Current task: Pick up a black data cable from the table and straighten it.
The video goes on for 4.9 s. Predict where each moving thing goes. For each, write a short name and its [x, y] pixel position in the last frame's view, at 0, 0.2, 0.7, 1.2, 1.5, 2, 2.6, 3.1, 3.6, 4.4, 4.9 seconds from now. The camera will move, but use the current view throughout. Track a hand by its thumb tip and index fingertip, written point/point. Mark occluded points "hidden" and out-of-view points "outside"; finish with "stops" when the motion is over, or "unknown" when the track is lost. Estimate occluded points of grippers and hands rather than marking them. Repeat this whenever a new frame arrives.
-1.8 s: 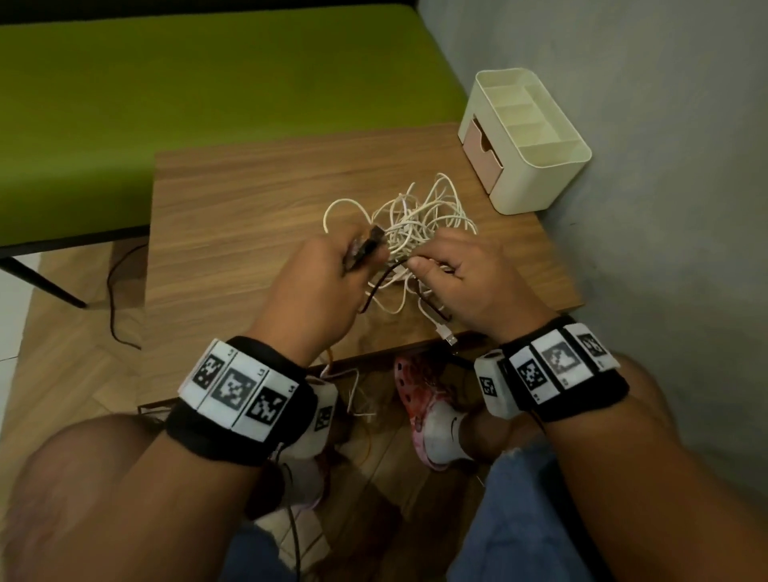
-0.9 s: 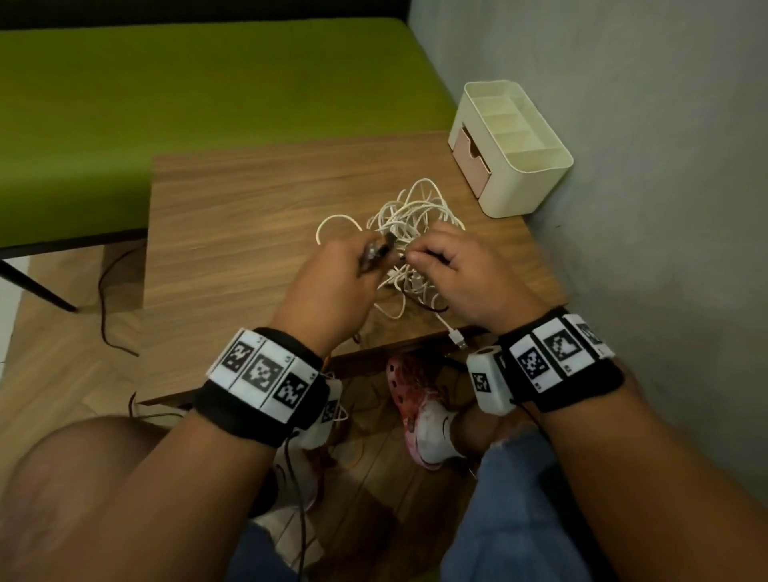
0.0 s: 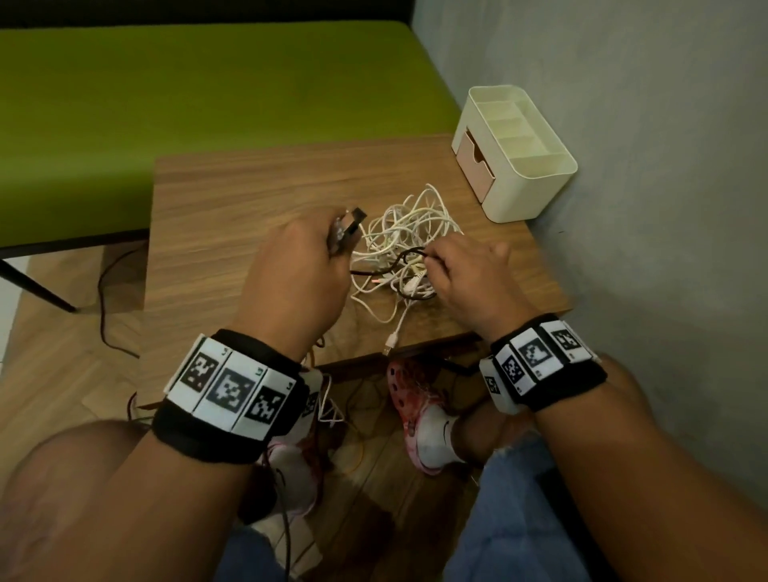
bunch of USB cables: [344, 232] [390, 244] [347, 233] [338, 241] [304, 226] [340, 220] [357, 221] [316, 224] [379, 245] [350, 241] [353, 230]
black data cable: [394, 263] [403, 262] [404, 244] [394, 239] [375, 238] [381, 245] [406, 246] [389, 226] [393, 243] [382, 230] [406, 229]
left hand: [355, 225]/[354, 245] [406, 248]/[402, 263] [373, 227]/[384, 255] [363, 237]/[375, 261] [333, 215]/[351, 236] [348, 213]/[359, 203] [387, 224]/[394, 251] [344, 228]/[356, 251] [393, 248]/[404, 252] [350, 241]/[362, 203] [362, 232]/[375, 246]
right hand: [428, 252]/[425, 256] [417, 260]/[411, 252] [429, 268]/[424, 237] [417, 264]/[413, 243] [402, 279]/[402, 266] [405, 267]/[406, 255] [410, 285]/[412, 265] [429, 248]/[433, 235] [402, 252]/[400, 248] [412, 257]/[407, 246] [416, 263]/[413, 253]

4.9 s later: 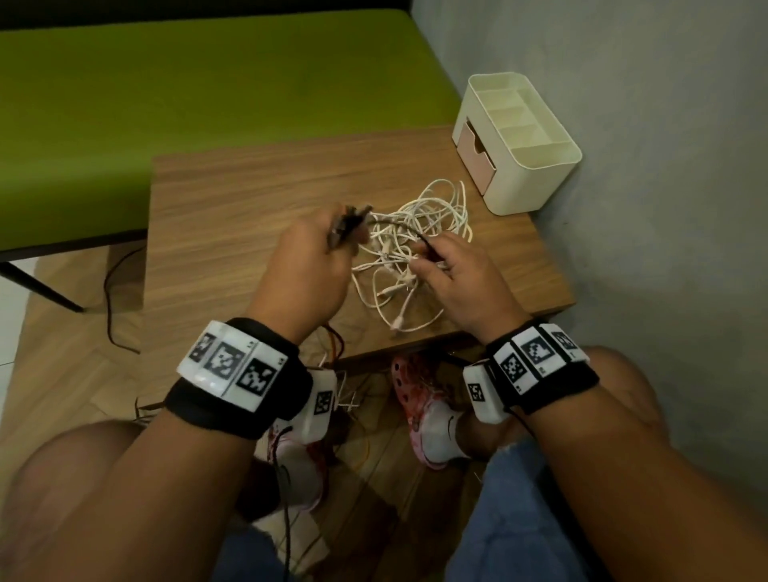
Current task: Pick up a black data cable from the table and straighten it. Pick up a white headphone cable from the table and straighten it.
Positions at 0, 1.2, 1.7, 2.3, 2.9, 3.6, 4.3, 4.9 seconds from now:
bunch of USB cables: [347, 227] [449, 316] [399, 333] [357, 320] [338, 311] [421, 290] [329, 232] [381, 287]
black data cable: [402, 224] [462, 304] [413, 323] [371, 314] [348, 306] hidden hidden hidden
tangle of white cables: [414, 238] [414, 238] [414, 238] [414, 238] [414, 238] [414, 238] [419, 248] [421, 265]
white USB cable: hidden hidden [418, 375] [399, 339] [396, 318] [438, 290] [377, 285] [410, 294]
left hand: [356, 229]/[369, 243] [496, 304]/[499, 360] [403, 327]/[418, 356] [367, 322]/[372, 342] [339, 310]/[358, 325] [436, 293]/[443, 290] [341, 234]/[362, 257] [406, 302]/[404, 297]
right hand: [413, 259]/[411, 249] [477, 492]/[465, 347] [440, 395]/[429, 373] [404, 324]/[394, 310] [399, 314]/[397, 312] [449, 274]/[444, 275] [410, 310]/[406, 302] [416, 298]/[401, 292]

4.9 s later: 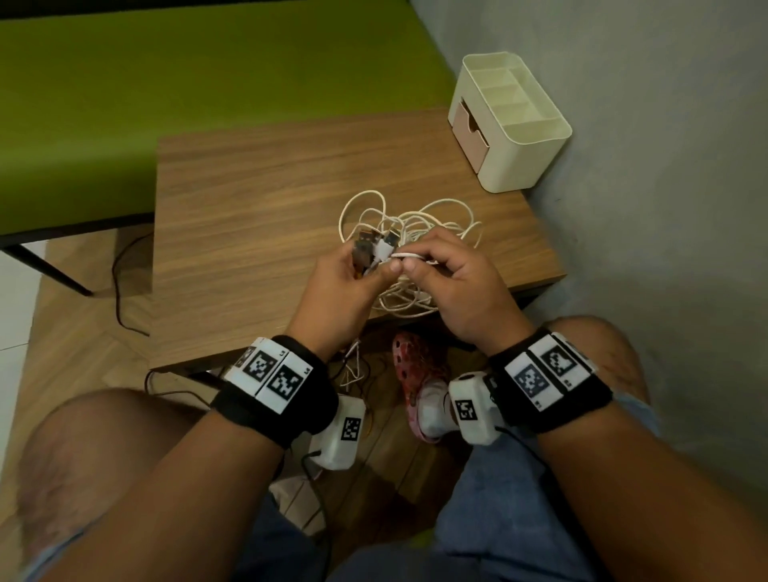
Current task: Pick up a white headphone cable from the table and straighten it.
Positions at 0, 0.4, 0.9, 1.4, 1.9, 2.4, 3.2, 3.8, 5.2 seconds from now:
bunch of USB cables: [374, 250] [337, 227] [328, 241] [373, 262] [310, 237] [384, 259] [367, 238] [333, 236] [361, 297]
tangle of white cables: [414, 234] [415, 227] [414, 223] [417, 222] [413, 231] [418, 221] [416, 215] [401, 243] [421, 259]
white USB cable: [402, 256] [382, 245] [375, 250] [391, 260] [373, 250] [401, 255] [390, 246] [373, 249] [385, 349]
left hand: [398, 263]/[396, 259] [359, 225]/[359, 248] [349, 243]/[352, 262] [389, 263]/[390, 274] [334, 238]/[343, 260] [393, 264]/[398, 262] [374, 245]/[388, 220] [346, 241]/[360, 256] [387, 304]/[385, 339]
right hand: [407, 259]/[394, 254] [399, 265]/[399, 245] [397, 263]/[391, 261] [396, 259]/[392, 259] [408, 265]/[405, 269] [398, 258]/[394, 259] [393, 260]/[392, 257] [413, 255]/[401, 205] [426, 302]/[420, 300]

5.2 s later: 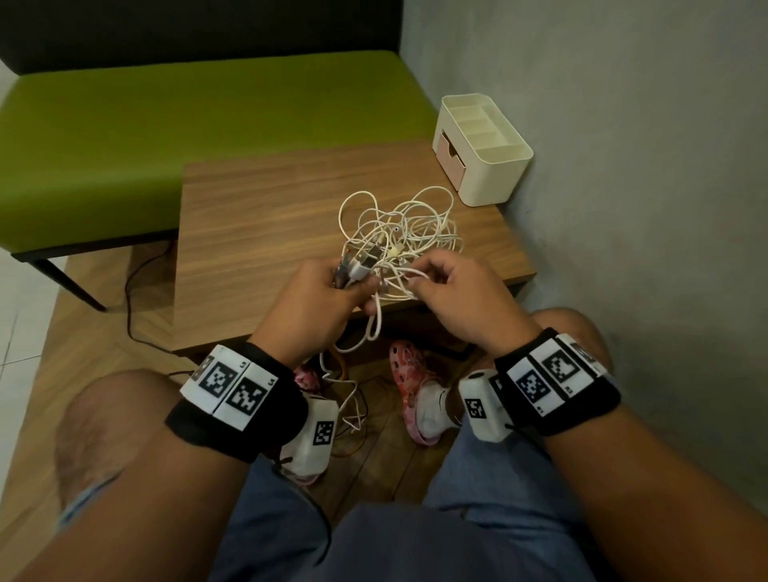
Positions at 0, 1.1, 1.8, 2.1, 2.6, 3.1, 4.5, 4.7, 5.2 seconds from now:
bunch of USB cables: [356, 266] [303, 223] [324, 252] [366, 277] [334, 271] [316, 260] [375, 206] [375, 204] [321, 171]
tangle of white cables: [402, 235] [402, 235] [402, 235] [402, 235] [394, 220] [393, 228] [405, 256] [408, 252] [407, 216]
white USB cable: [376, 312] [377, 324] [368, 375] [356, 376] [358, 355] [334, 344] hidden hidden hidden
left hand: [377, 273]/[375, 300] [320, 221]/[335, 246] [354, 247]/[345, 275] [389, 295]/[401, 288] [343, 275]/[343, 296] [313, 267]/[328, 267] [381, 217]/[392, 208] [385, 213]/[393, 207] [331, 182]/[342, 190]
right hand: [409, 275]/[404, 275] [418, 350]/[429, 361] [368, 321]/[356, 302] [355, 285]/[346, 254] [363, 258]/[358, 251] [370, 271]/[367, 266] [391, 214]/[394, 207] [392, 212]/[398, 207] [367, 251]/[370, 242]

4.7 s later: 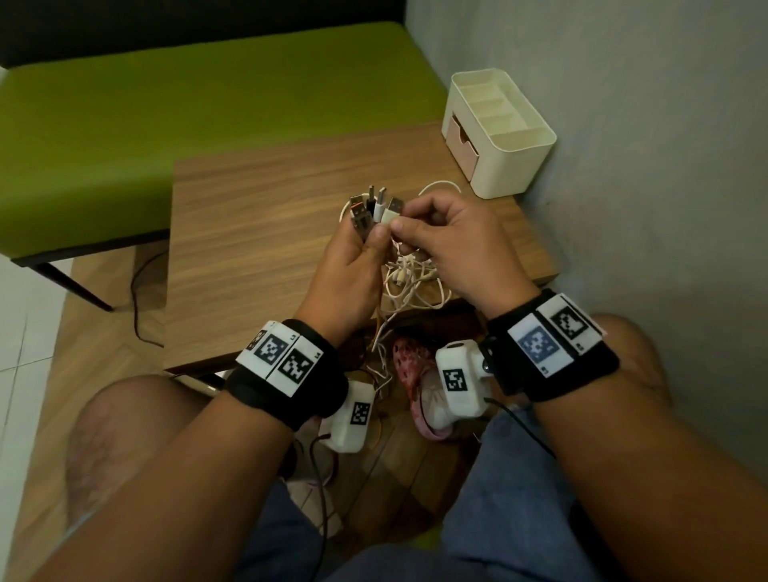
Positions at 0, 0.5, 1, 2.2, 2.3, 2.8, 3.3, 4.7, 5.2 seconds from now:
bunch of USB cables: [373, 211] [307, 180] [306, 187] [318, 234] [322, 240] [346, 191] [322, 150] [366, 158] [354, 134]
tangle of white cables: [410, 274] [408, 226] [411, 228] [402, 235] [401, 238] [389, 237] [400, 210] [409, 195] [396, 191]
left hand: [384, 222]/[395, 213] [319, 192]/[332, 201] [318, 195]/[327, 206] [338, 240]/[340, 258] [340, 245]/[343, 261] [363, 201]/[358, 218] [340, 166]/[335, 176] [375, 167]/[368, 182] [373, 145]/[367, 163]
right hand: [393, 221]/[399, 216] [366, 264]/[370, 250] [362, 273]/[357, 264] [401, 247]/[402, 233] [409, 249]/[411, 229] [380, 219]/[380, 214] [400, 188]/[405, 199] [397, 182]/[390, 180] [390, 194]/[388, 182]

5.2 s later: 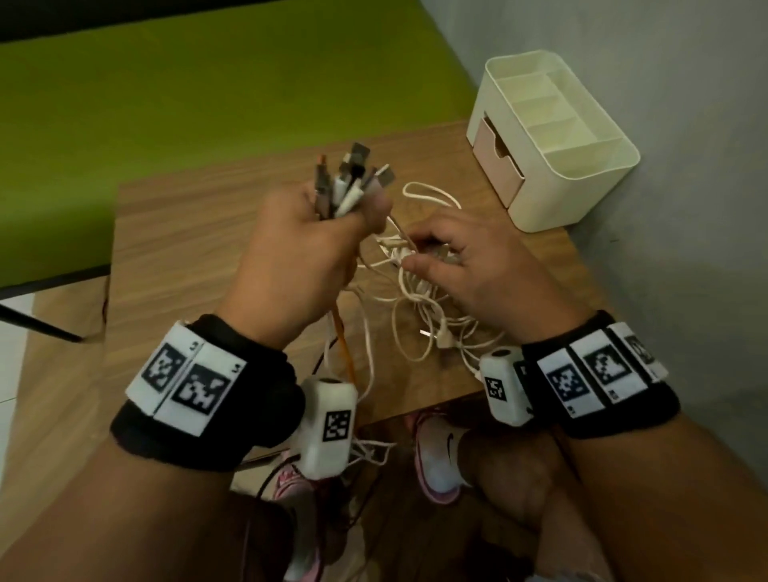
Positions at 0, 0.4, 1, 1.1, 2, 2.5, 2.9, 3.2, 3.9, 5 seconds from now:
bunch of USB cables: [348, 187] [300, 192] [390, 249] [392, 248] [357, 206] [388, 227] [324, 189] [339, 199] [335, 201] [249, 173]
tangle of white cables: [420, 288] [437, 270] [434, 310] [433, 308] [425, 298] [427, 307] [423, 279] [427, 280] [410, 278] [411, 268]
left hand: [380, 202]/[370, 233] [336, 210]/[326, 233] [402, 266]/[386, 279] [407, 263]/[386, 276] [387, 218]/[373, 246] [417, 242]/[393, 268] [361, 202]/[342, 235] [369, 215]/[355, 245] [367, 215]/[358, 244] [290, 181]/[294, 210]
right hand: [405, 257]/[401, 237] [435, 240]/[432, 226] [407, 264]/[415, 265] [413, 260]/[418, 261] [414, 262]/[416, 255] [413, 263]/[409, 247] [444, 243]/[447, 246] [451, 240]/[449, 236] [402, 250]/[408, 258] [451, 209]/[458, 204]

